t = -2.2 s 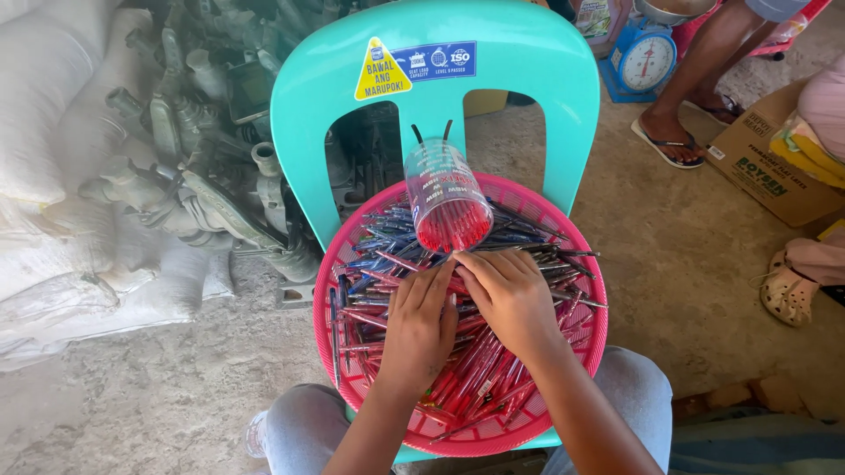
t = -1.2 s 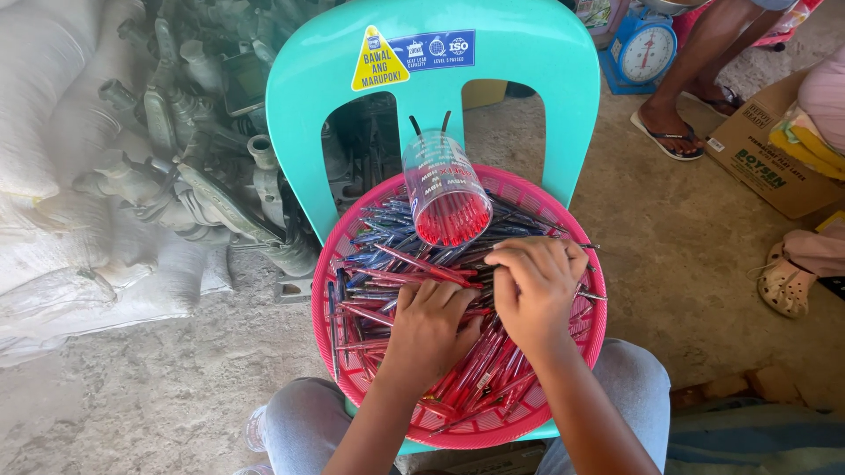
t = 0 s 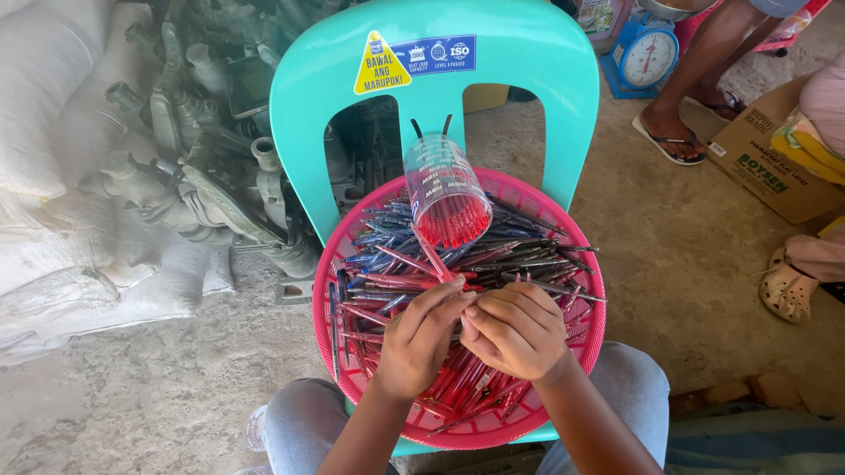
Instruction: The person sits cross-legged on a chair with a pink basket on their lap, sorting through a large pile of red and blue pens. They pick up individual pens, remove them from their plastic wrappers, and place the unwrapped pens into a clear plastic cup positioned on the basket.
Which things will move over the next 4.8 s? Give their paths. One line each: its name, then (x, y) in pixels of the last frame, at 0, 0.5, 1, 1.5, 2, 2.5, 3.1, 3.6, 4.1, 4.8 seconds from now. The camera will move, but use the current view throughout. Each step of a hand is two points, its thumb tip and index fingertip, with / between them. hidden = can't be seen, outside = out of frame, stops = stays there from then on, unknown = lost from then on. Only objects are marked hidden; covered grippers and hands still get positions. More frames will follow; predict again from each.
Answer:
red pen: (437, 261) (455, 278) (451, 252) (448, 241) (447, 233) (446, 231) (446, 230) (445, 230) hidden hidden
left hand: (454, 313)/(464, 295) (475, 324)/(478, 303) (458, 299)/(463, 275) (452, 290)/(456, 264) (454, 292)/(456, 260) (455, 291)/(457, 254) (454, 294)/(455, 252) (452, 288)/(449, 246) (469, 317)/(465, 308) (401, 278)/(406, 272)
right hand: (467, 309)/(472, 308) (476, 312)/(486, 317) (464, 298)/(472, 294) (471, 274)/(466, 254) (471, 267)/(470, 237) (468, 255)/(465, 231) (461, 254)/(460, 226) (462, 254)/(458, 236) (535, 314)/(522, 300) (481, 372)/(493, 354)

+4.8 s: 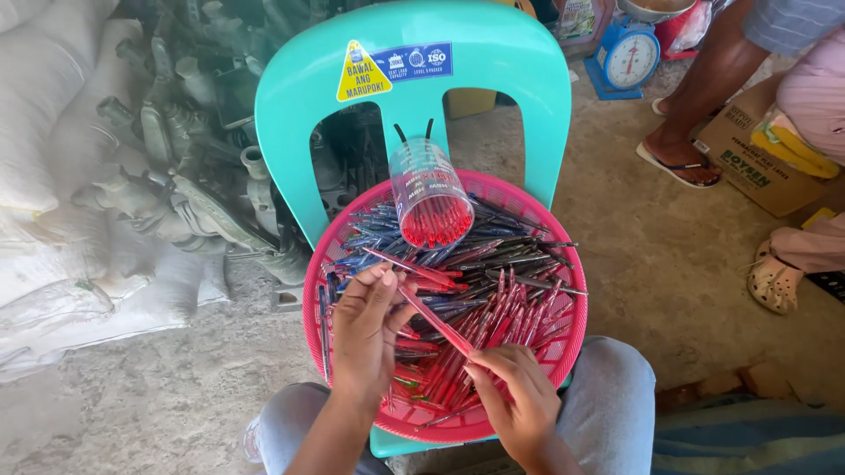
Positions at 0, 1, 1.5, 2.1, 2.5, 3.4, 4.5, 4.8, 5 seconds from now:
red pen: (434, 319) (446, 232) hidden hidden hidden hidden hidden hidden hidden
red pen: hidden hidden hidden hidden (440, 339) (433, 251) (426, 242) (425, 236) (419, 228)
left hand: (389, 280)/(394, 274) (438, 258)/(458, 262) (462, 284)/(463, 278) (495, 357)/(478, 339) (394, 287)/(402, 280) (438, 292)/(433, 249) (434, 289)/(424, 249) (429, 287)/(425, 259) (432, 279)/(429, 251)
right hand: (470, 368)/(480, 351) (456, 261)/(456, 247) (485, 256)/(485, 249) (495, 295)/(495, 286) (478, 372)/(488, 342) (455, 292)/(450, 269) (443, 269)/(434, 251) (446, 269)/(437, 250) (440, 274)/(428, 240)

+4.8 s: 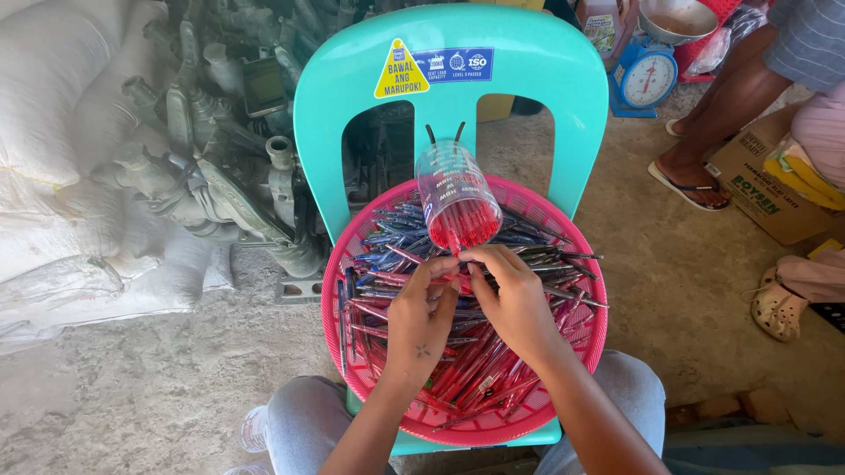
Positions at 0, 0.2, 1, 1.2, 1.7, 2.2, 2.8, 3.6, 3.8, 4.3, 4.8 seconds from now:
red pen: hidden hidden hidden hidden (469, 291) (452, 251) (450, 228) hidden hidden hidden hidden
left hand: (453, 285)/(451, 257) (458, 278)/(456, 250) (485, 356)/(473, 352) (478, 369)/(466, 358) (466, 280)/(461, 274) (448, 256)/(444, 245) (442, 273)/(442, 257) (454, 272)/(444, 244) (447, 282)/(438, 251) (419, 347)/(432, 327) (419, 354)/(428, 326)
right hand: (472, 269)/(465, 249) (466, 273)/(458, 238) (544, 353)/(540, 340) (513, 376)/(512, 356) (483, 354)/(496, 332) (464, 295)/(472, 279) (470, 265)/(472, 242) (498, 325)/(497, 312) (499, 322)/(496, 309) (457, 350)/(455, 330) (433, 357)/(437, 336)

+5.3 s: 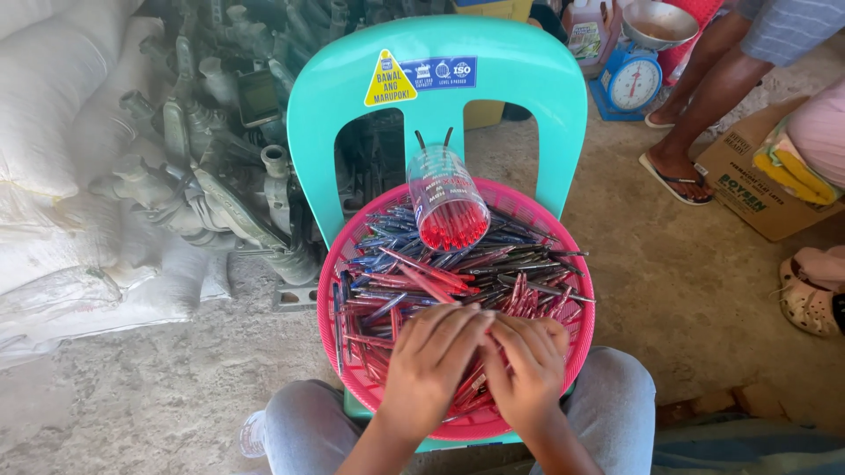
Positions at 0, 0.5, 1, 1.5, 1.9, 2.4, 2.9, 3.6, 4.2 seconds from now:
red pen: (436, 292) (474, 248) (463, 220) hidden hidden hidden hidden hidden hidden
blue pen: hidden hidden hidden hidden hidden (450, 286) (468, 267) (457, 240) (453, 233)
left hand: (473, 348)/(483, 310) (483, 301)/(496, 273) (457, 266)/(476, 224) (418, 278)/(423, 259) (449, 334)/(456, 309) (456, 317)/(443, 294) (469, 277)/(472, 265) (454, 266)/(452, 265) (454, 268)/(449, 263)
right hand: (484, 335)/(490, 321) (496, 294)/(505, 286) (481, 252)/(489, 246) (500, 275)/(508, 270) (477, 326)/(483, 315) (463, 347)/(495, 320) (471, 319)/(478, 298) (471, 278)/(478, 269) (465, 270)/(465, 251)

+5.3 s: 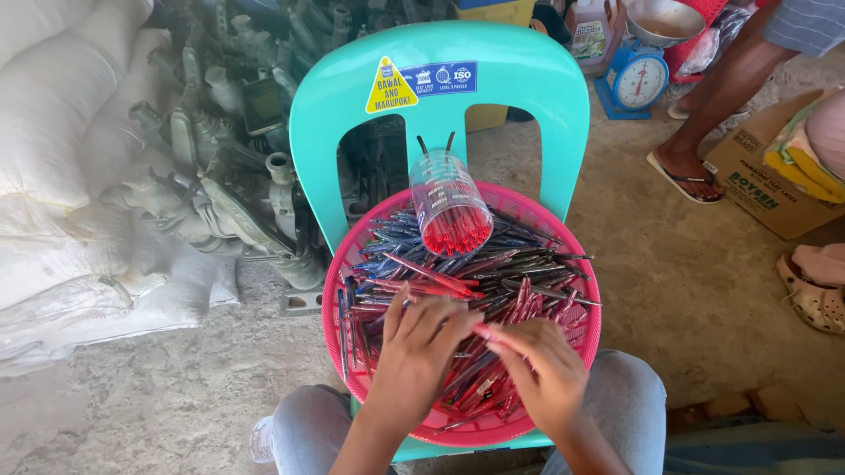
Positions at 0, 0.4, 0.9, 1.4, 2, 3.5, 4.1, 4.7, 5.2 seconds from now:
red pen: (473, 327) (471, 258) (462, 235) (462, 224) hidden hidden hidden hidden hidden
red pen: hidden hidden hidden hidden hidden (465, 276) (449, 237) hidden hidden
left hand: (455, 337)/(472, 310) (480, 309)/(475, 263) (473, 304)/(467, 258) (472, 297)/(463, 248) (480, 308)/(485, 284) (462, 281)/(476, 269) (434, 259)/(456, 270) (438, 278)/(443, 266) (430, 353)/(412, 352)
right hand: (487, 348)/(489, 328) (487, 293)/(490, 273) (479, 263)/(484, 252) (479, 264)/(476, 240) (500, 278)/(493, 257) (488, 333)/(498, 315) (457, 263)/(455, 241) (458, 266)/(453, 250) (444, 350)/(444, 321)

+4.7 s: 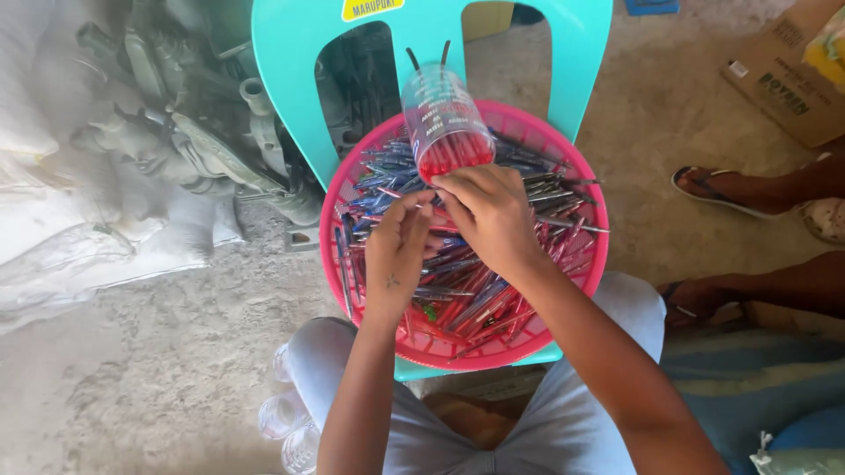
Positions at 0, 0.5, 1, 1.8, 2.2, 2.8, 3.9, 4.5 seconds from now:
red pen: hidden (406, 271) (496, 228) (474, 182) (467, 173) (467, 159) hidden hidden
red pen: hidden hidden hidden hidden hidden hidden (497, 276) (477, 175)
left hand: (424, 214)/(430, 200) (421, 292)/(402, 292) (480, 232)/(472, 214) (474, 211)/(466, 174) (471, 209)/(463, 189) (468, 207)/(464, 171) (490, 259)/(491, 245) (467, 193)/(487, 178)
right hand: (445, 200)/(437, 182) (433, 291)/(433, 260) (503, 246)/(514, 220) (484, 207)/(481, 173) (484, 199)/(486, 184) (491, 203)/(482, 179) (525, 305)/(546, 273) (487, 206)/(502, 202)

